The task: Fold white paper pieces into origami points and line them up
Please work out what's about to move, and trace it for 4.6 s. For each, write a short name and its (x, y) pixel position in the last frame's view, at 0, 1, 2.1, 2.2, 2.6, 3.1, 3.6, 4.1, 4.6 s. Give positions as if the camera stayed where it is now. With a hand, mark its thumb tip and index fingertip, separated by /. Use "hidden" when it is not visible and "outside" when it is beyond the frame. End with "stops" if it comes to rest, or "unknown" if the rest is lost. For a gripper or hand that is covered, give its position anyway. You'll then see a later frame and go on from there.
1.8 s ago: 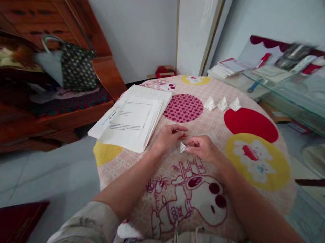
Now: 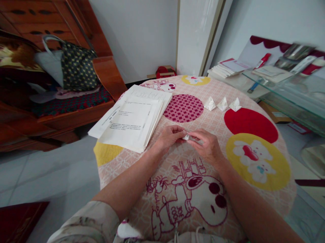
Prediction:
left hand: (189, 133)/(186, 134) (191, 140)/(192, 132) (192, 137)/(193, 133) (192, 137)/(193, 132) (190, 137)/(192, 134) (189, 138)/(193, 132) (188, 132)/(190, 128) (189, 130)/(188, 128) (190, 133)/(190, 128)
right hand: (189, 140)/(186, 136) (193, 133)/(192, 135) (193, 135)/(194, 137) (193, 135)/(193, 137) (192, 136)/(192, 138) (193, 135)/(193, 137) (194, 134)/(196, 135) (192, 138)/(193, 134) (191, 136)/(187, 132)

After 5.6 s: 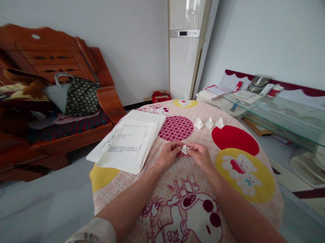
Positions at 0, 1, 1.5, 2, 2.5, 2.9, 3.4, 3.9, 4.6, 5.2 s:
right hand: (186, 150)/(184, 145) (184, 154)/(183, 149) (186, 151)/(184, 147) (186, 152)/(184, 147) (185, 152)/(182, 149) (188, 148)/(189, 152) (188, 148)/(192, 156) (188, 148)/(191, 156) (185, 151)/(185, 149) (186, 149)/(186, 150)

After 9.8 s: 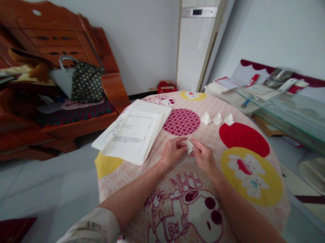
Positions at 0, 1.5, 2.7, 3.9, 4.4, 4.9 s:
left hand: (187, 149)/(188, 139) (191, 147)/(190, 151) (189, 145)/(187, 147) (186, 152)/(188, 150) (185, 152)/(188, 148) (185, 151)/(189, 148)
right hand: (193, 147)/(189, 139) (194, 146)/(192, 146) (190, 148)/(191, 151) (192, 150)/(190, 154) (191, 149)/(189, 151) (191, 150)/(187, 150)

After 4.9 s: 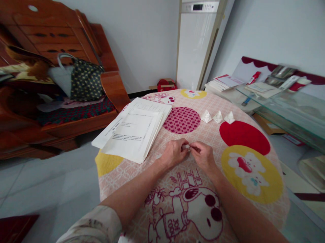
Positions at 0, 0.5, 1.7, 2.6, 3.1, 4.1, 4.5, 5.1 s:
small folded white paper: (187, 147) (187, 147) hidden (189, 147) (189, 146) (192, 142) (189, 145) (189, 143)
right hand: (191, 148)/(187, 148) (192, 147)/(188, 148) (191, 148)/(190, 150) (193, 147)/(193, 149) (196, 146)/(195, 148) (196, 146)/(195, 148) (195, 146)/(194, 146) (193, 147)/(192, 146)

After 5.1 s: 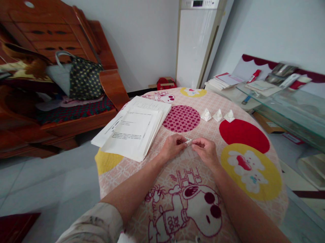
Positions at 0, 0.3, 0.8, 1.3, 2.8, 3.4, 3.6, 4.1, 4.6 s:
small folded white paper: (189, 142) (189, 142) (188, 144) (186, 150) (188, 143) (189, 144) (189, 145) (189, 145) (194, 149)
left hand: (187, 145)/(187, 145) (187, 143)/(187, 145) (188, 142)/(188, 143) (192, 146)/(190, 143) (189, 140)/(185, 145) (192, 141)/(188, 144) (193, 141)/(188, 145) (191, 142)/(190, 147) (195, 148)/(196, 143)
right hand: (193, 146)/(192, 144) (192, 144)/(191, 138) (190, 145)/(190, 144) (189, 148)/(191, 149) (190, 147)/(188, 146) (190, 145)/(192, 150) (189, 144)/(191, 149) (189, 144)/(189, 146) (190, 145)/(193, 146)

